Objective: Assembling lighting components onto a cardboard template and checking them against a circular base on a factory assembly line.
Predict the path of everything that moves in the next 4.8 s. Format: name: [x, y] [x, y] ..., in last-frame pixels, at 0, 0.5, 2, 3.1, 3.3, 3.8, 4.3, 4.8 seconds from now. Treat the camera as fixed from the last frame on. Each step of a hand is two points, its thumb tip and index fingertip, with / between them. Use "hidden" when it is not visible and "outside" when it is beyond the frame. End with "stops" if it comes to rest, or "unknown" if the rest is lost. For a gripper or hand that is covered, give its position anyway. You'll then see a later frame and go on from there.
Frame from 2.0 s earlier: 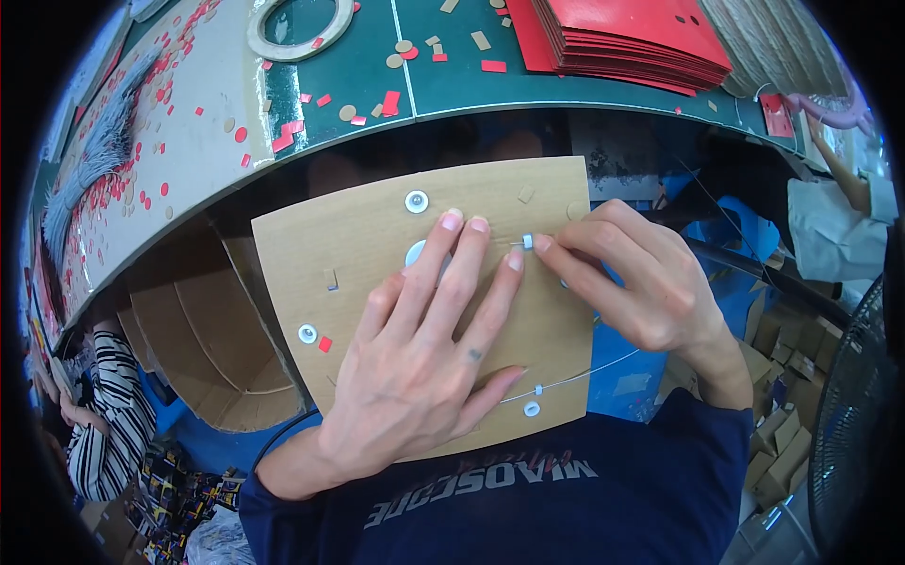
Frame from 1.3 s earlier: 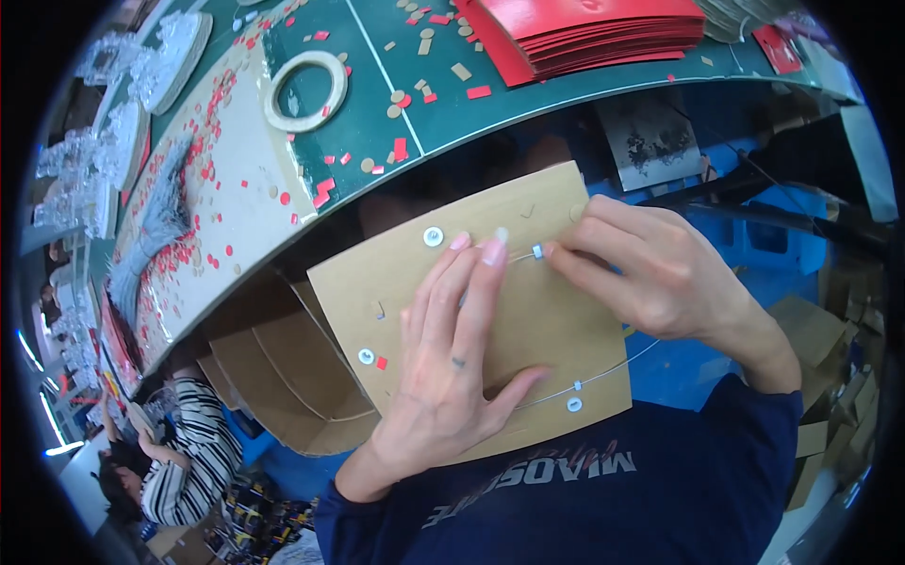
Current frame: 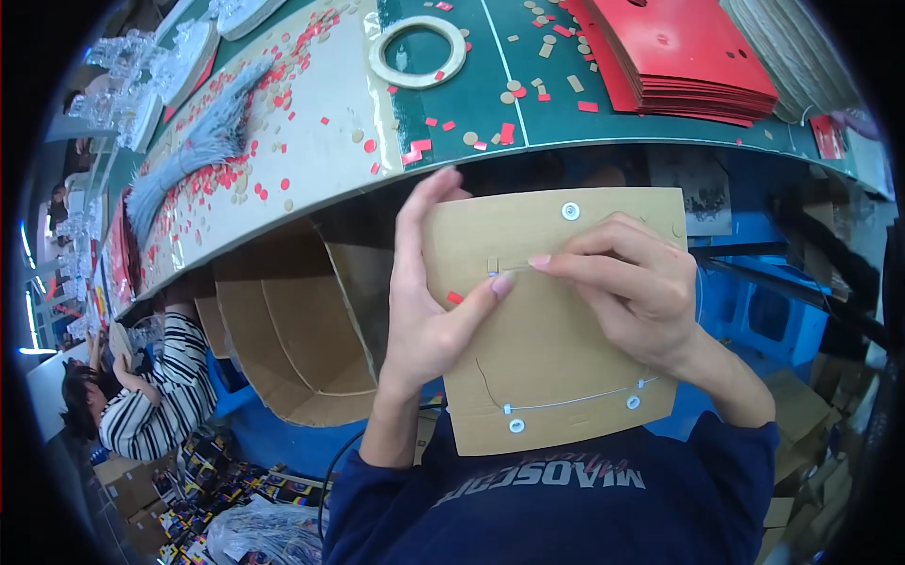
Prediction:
red-backed cardboard sheet: [552, 318] [550, 326] [542, 308] [554, 313] [556, 308] [566, 302] [560, 294] [572, 325]
thin grey wire tie: [699, 304] [688, 290] [605, 385] [539, 270] [648, 257] [663, 287] [661, 286] [664, 378]
left hand: [488, 253]/[448, 177] [484, 284]/[454, 184] [478, 266]/[448, 170] [476, 270]/[482, 242] [470, 258]/[471, 239] [458, 239]/[453, 245] [430, 251]/[431, 246] [476, 270]/[455, 256]
right hand: [574, 273]/[542, 258] [585, 296]/[535, 264] [585, 308]/[522, 258] [602, 300]/[584, 244] [661, 334]/[693, 293] [637, 353]/[661, 308] [640, 356]/[659, 317] [543, 314]/[526, 211]

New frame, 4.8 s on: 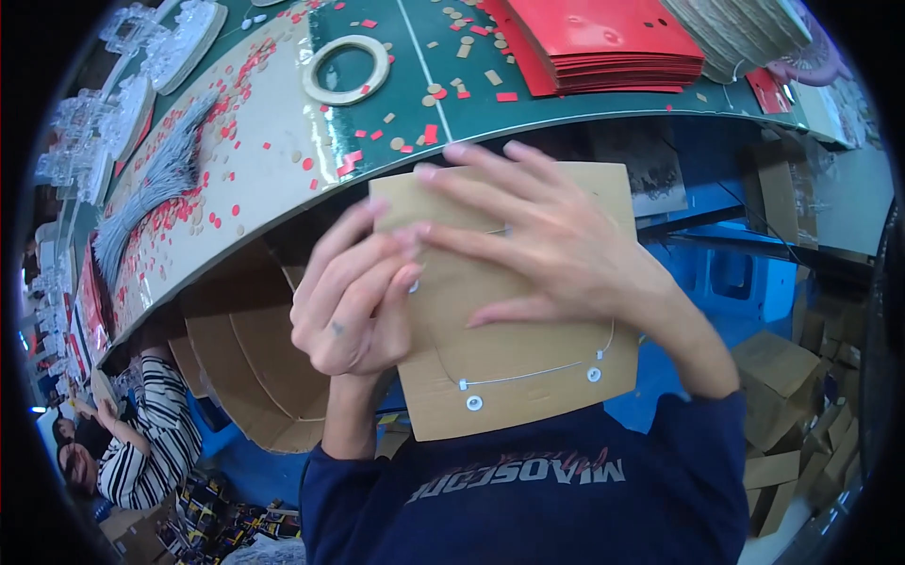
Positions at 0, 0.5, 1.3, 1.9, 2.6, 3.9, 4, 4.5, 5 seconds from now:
red-backed cardboard sheet: [509, 299] [492, 322] [491, 294] [486, 291] [502, 304] stops
thin grey wire tie: [611, 336] [523, 409] [520, 386] [520, 382] [540, 383] [537, 381] [544, 379] [537, 386] [536, 385]
left hand: [403, 256]/[382, 245] [421, 300]/[409, 250] [452, 227]/[461, 203] [443, 241]/[455, 226] [481, 250]/[468, 230] [441, 292]/[440, 248] [448, 291]/[445, 243] [455, 295]/[445, 226] [457, 291]/[448, 222]
right hand: [485, 297]/[450, 197] [536, 241]/[538, 176] [518, 211]/[503, 196] [500, 220]/[488, 206] [501, 206]/[494, 197] [469, 220]/[474, 202] [474, 224]/[480, 204] [484, 219]/[477, 208] [518, 249]/[494, 236]

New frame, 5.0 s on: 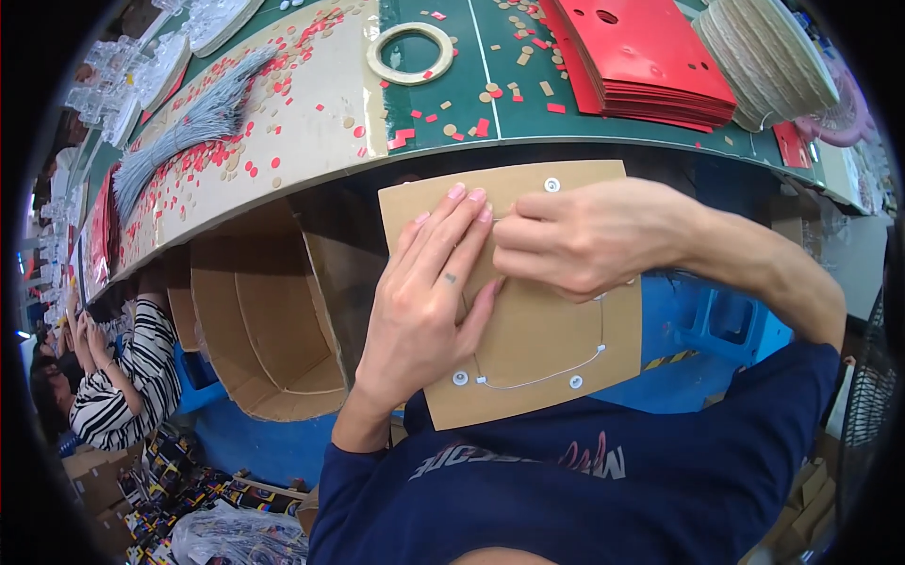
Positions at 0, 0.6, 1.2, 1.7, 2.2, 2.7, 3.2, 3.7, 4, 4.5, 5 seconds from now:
red-backed cardboard sheet: [520, 299] [522, 300] [537, 300] [537, 284] [534, 318] [511, 277] [519, 282] [522, 287] [521, 283] [545, 285] [652, 255]
thin grey wire tie: [544, 377] [546, 377] [551, 383] [552, 372] [546, 394] [534, 354] [540, 367] [538, 368] [538, 361] [546, 363] [663, 356]
left hand: [483, 280]/[490, 212] [486, 284]/[510, 215] [509, 289]/[513, 216] [518, 279]/[515, 206] [508, 302]/[515, 223] [471, 262]/[470, 173] [482, 268]/[492, 188] [484, 263]/[501, 189] [485, 254]/[505, 185] [507, 260]/[514, 201] outside
right hand: [546, 249]/[528, 232] [527, 228]/[530, 192] [539, 235]/[544, 189] [536, 218]/[539, 186] [526, 241]/[522, 202] [555, 206]/[541, 163] [532, 210]/[507, 182] [547, 216]/[525, 187] [531, 230]/[520, 188] [634, 229]/[626, 212] [686, 151]/[689, 125]

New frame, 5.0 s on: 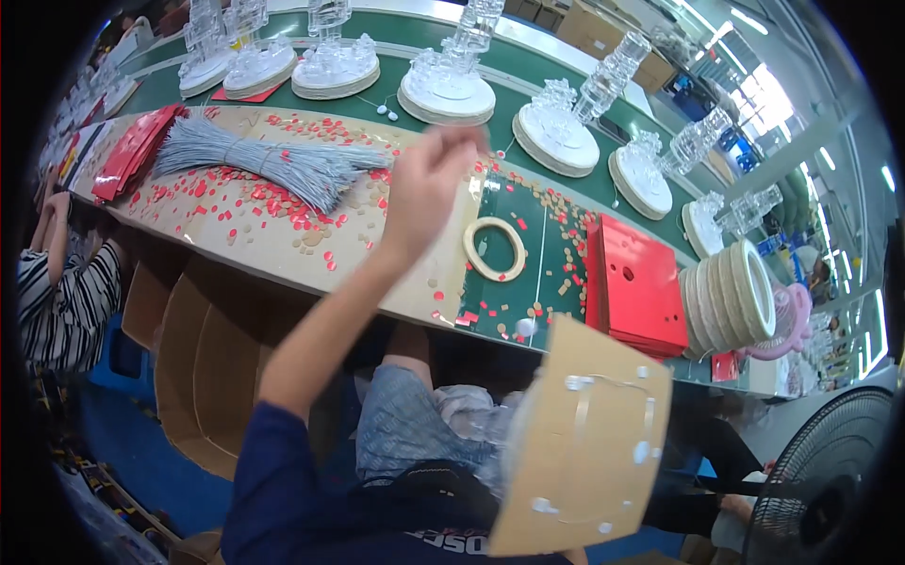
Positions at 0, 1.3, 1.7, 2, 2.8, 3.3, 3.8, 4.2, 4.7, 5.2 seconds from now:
red-backed cardboard sheet: [587, 441] [419, 96] [387, 121] [413, 118] stops
clear tower lamp with round white base: [515, 445] [482, 46] [427, 79] [405, 78] stops
clear tower lamp with round white base: [451, 71] [100, 333] [186, 402] [219, 396] [597, 457] [503, 438] [486, 404] [481, 395] [480, 402] [498, 408]
right hand: [638, 374]/[646, 355] [453, 49]/[455, 52] [423, 84]/[417, 78] [327, 97]/[311, 103] [656, 497]/[658, 470] [586, 463]/[598, 437] [543, 496]/[544, 495] [497, 502]/[500, 499] [498, 518]/[499, 506] [482, 493]/[499, 462]

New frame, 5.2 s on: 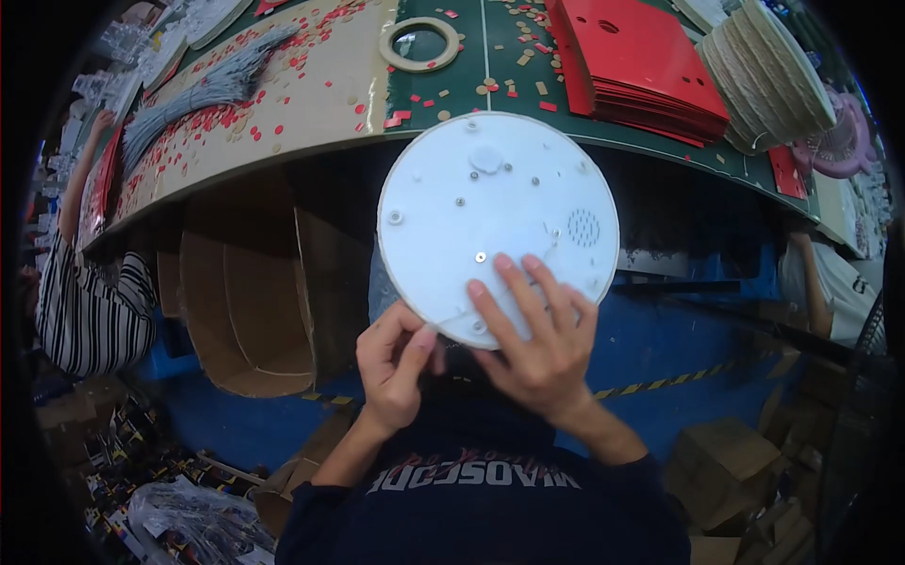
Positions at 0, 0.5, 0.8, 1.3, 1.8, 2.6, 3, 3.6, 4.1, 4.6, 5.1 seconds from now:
clear tower lamp with round white base: [498, 229] [500, 227] [490, 228] [486, 229] [494, 164] [479, 179] [475, 180] [472, 155] hidden hidden hidden
red-backed cardboard sheet: [639, 49] [638, 53] [610, 58] [786, 138] [488, 242] [479, 257] [473, 253] [472, 233] [490, 245] [482, 229] [467, 234]
left hand: [428, 332]/[430, 347] [415, 305]/[403, 328] [415, 306]/[400, 330] [413, 303]/[394, 325] [324, 304]/[394, 302] [401, 253]/[380, 163] [409, 244]/[392, 167] [434, 338]/[403, 210] [506, 370]/[535, 281] [507, 338]/[527, 265] [502, 357]/[518, 262]
right hand: [471, 339]/[472, 288] [597, 94]/[629, 43] [626, 133]/[608, 82] [877, 204]/[874, 176] [583, 182]/[588, 171] [564, 197]/[586, 154] [536, 281]/[574, 179] [552, 329]/[566, 248] [610, 192]/[612, 209] [283, 69]/[280, 51] [275, 61]/[277, 58]

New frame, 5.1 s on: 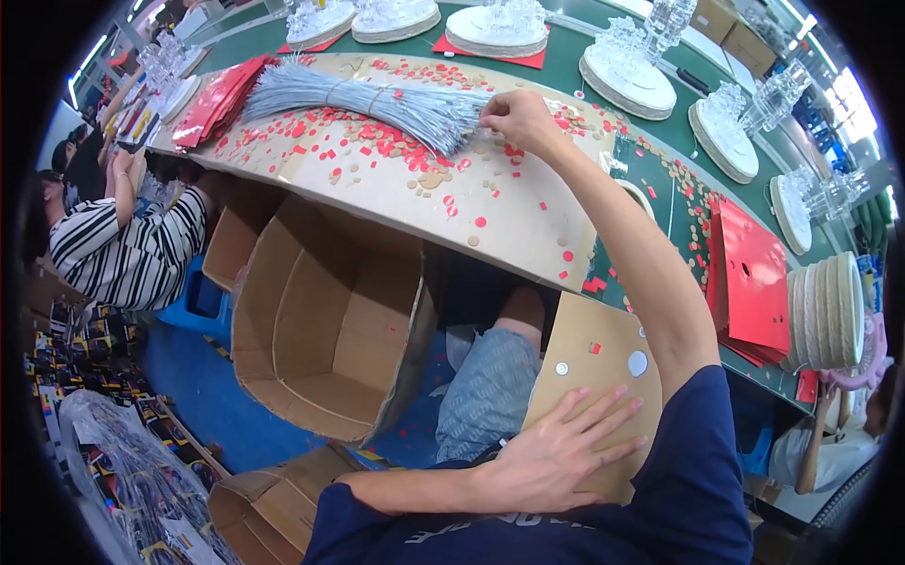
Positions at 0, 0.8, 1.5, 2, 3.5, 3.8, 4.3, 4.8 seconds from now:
red-backed cardboard sheet: [601, 395] [610, 391] [611, 401] [619, 406] [608, 401] [608, 402] [610, 401] [623, 401]
thin grey wire tie: hidden [482, 118] [792, 328] [738, 479] [740, 459] [755, 455] [764, 462] [745, 463]
left hand: [603, 497]/[641, 439] [607, 490]/[648, 427] [584, 507]/[642, 433] [561, 489]/[639, 448] [556, 502]/[630, 473] [560, 502]/[631, 473] [561, 499]/[634, 470] [569, 495]/[655, 427]
right hand: [481, 122]/[482, 119] [530, 117]/[537, 126] unknown

